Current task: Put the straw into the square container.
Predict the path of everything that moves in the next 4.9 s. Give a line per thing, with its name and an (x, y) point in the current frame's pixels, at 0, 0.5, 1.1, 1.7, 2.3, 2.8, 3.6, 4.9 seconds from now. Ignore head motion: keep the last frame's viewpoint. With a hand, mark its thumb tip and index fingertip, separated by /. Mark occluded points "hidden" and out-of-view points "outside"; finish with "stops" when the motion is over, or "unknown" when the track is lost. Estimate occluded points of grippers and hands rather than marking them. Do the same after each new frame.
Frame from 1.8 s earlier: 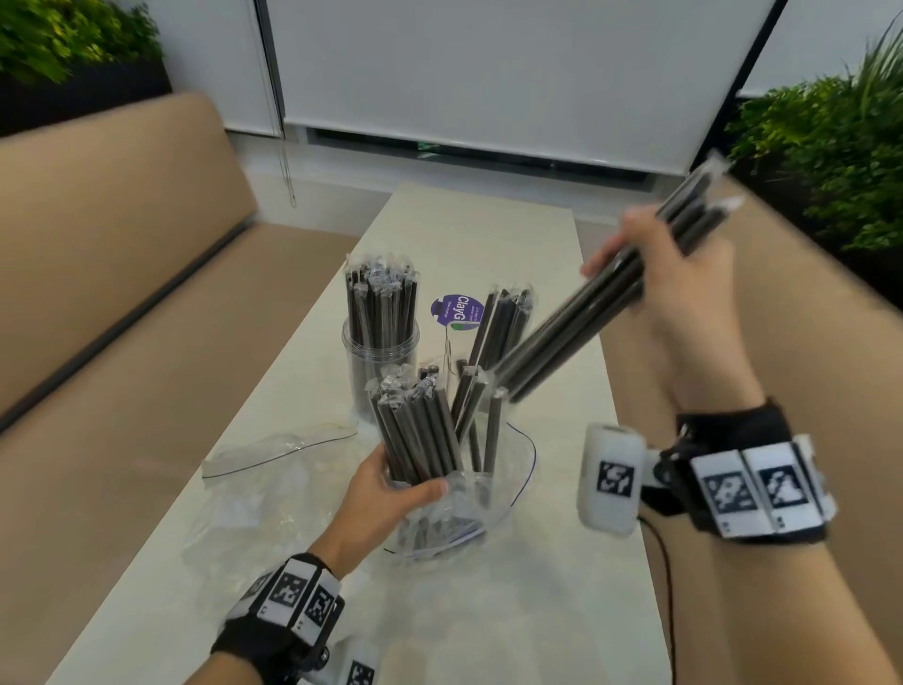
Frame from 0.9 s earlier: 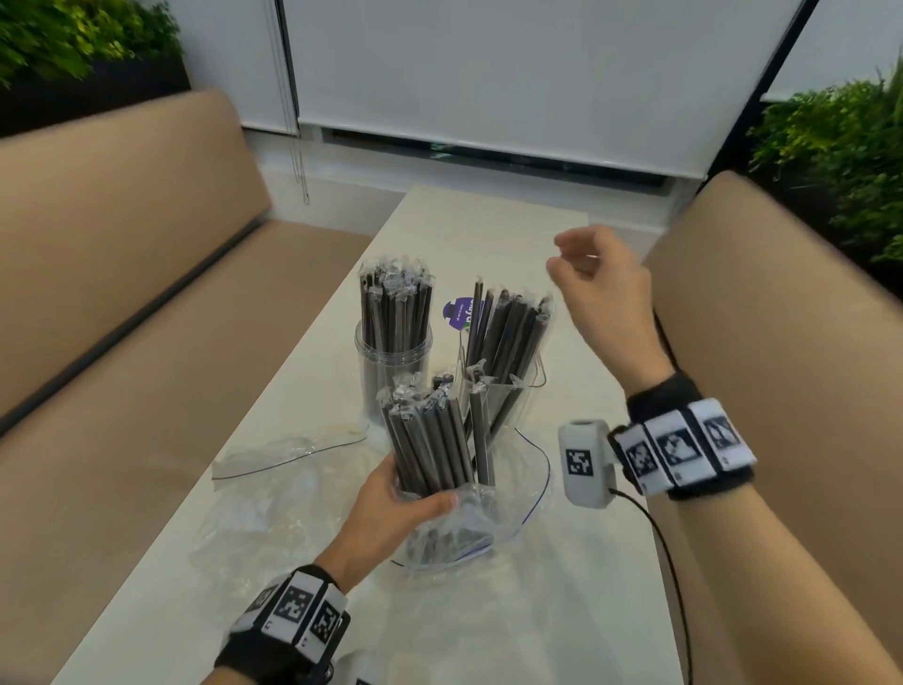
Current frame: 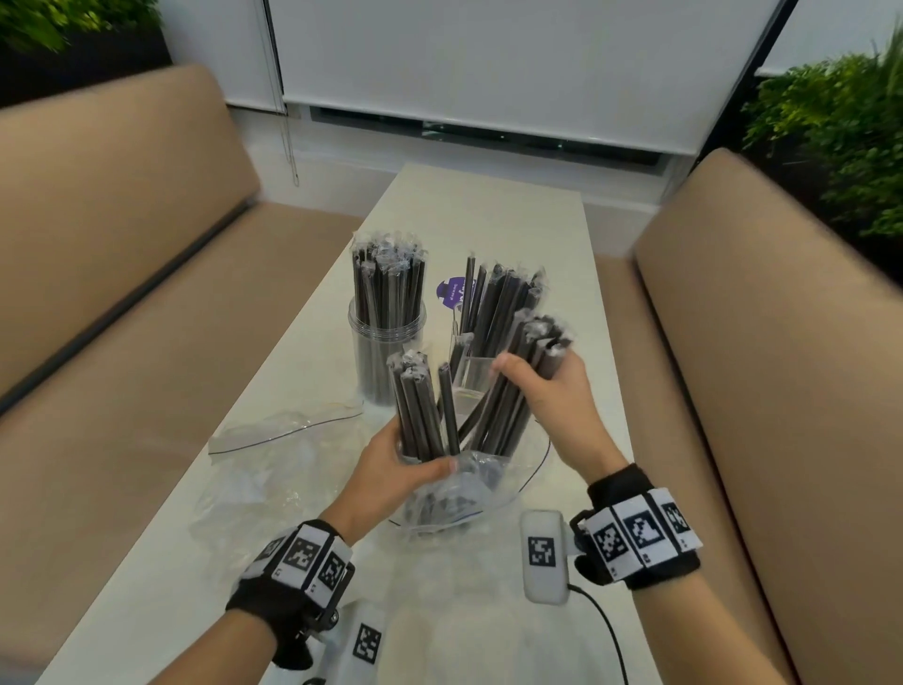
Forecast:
bunch of wrapped black straws: (511, 403) (612, 264) (540, 255) (501, 307) (490, 319) (490, 319) hidden hidden
bunch of wrapped black straws: (423, 435) (423, 435) (425, 442) (425, 444) (419, 443) (421, 442) (600, 249) (490, 330)
clear plastic zip bag: (466, 483) (466, 472) (469, 472) (469, 480) (460, 473) (465, 470) (474, 474) (521, 524)
left hand: (459, 461)/(441, 422) (456, 459)/(439, 423) (456, 463)/(437, 427) (456, 468)/(438, 432) (450, 464)/(434, 434) (453, 465)/(438, 433) (468, 471)/(457, 438) unknown
right hand: (501, 356)/(504, 349) (617, 192)/(641, 186) (563, 183)/(589, 167) (472, 271)/(491, 251) (444, 272)/(460, 229) (507, 252)/(504, 229) (582, 204)/(594, 204) unknown

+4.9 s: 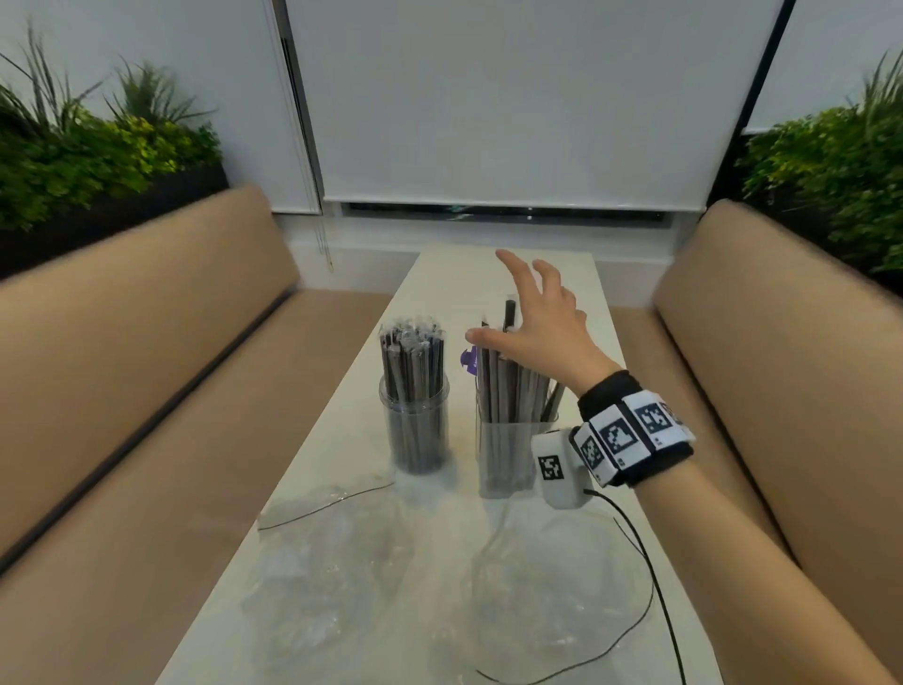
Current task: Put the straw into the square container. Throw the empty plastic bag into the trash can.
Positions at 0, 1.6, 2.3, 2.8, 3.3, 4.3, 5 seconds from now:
clear plastic zip bag: (553, 593) (553, 593) (436, 562) (324, 548) (224, 545) hidden hidden
clear plastic zip bag: (325, 565) (325, 565) (325, 565) (305, 588) (200, 585) hidden hidden

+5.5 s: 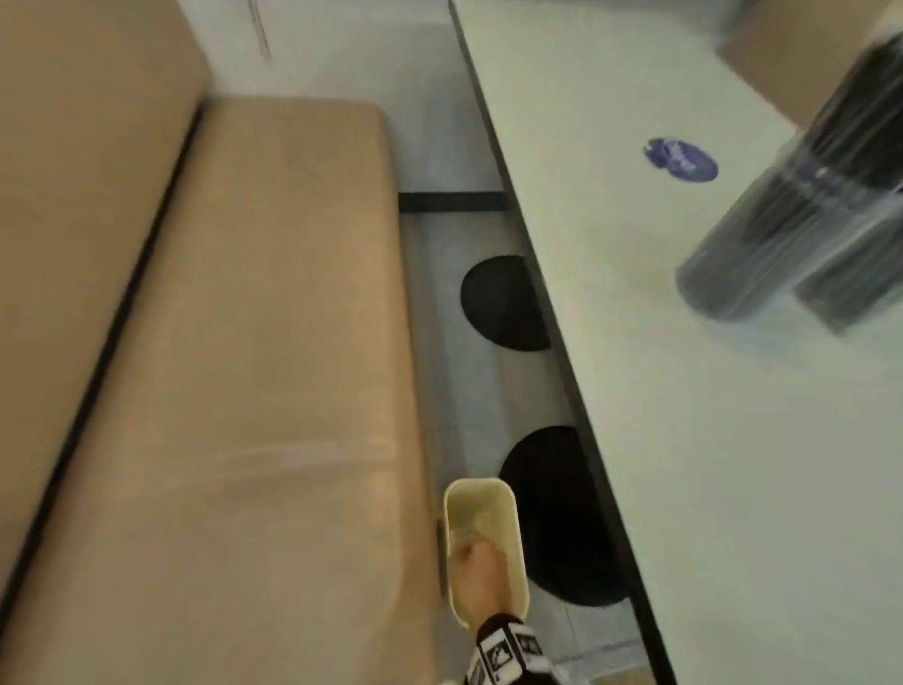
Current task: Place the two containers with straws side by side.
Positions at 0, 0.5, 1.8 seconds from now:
round clear container of straws: (790, 219) (790, 219) (769, 143)
square clear container of straws: (858, 275) (858, 275) (832, 155)

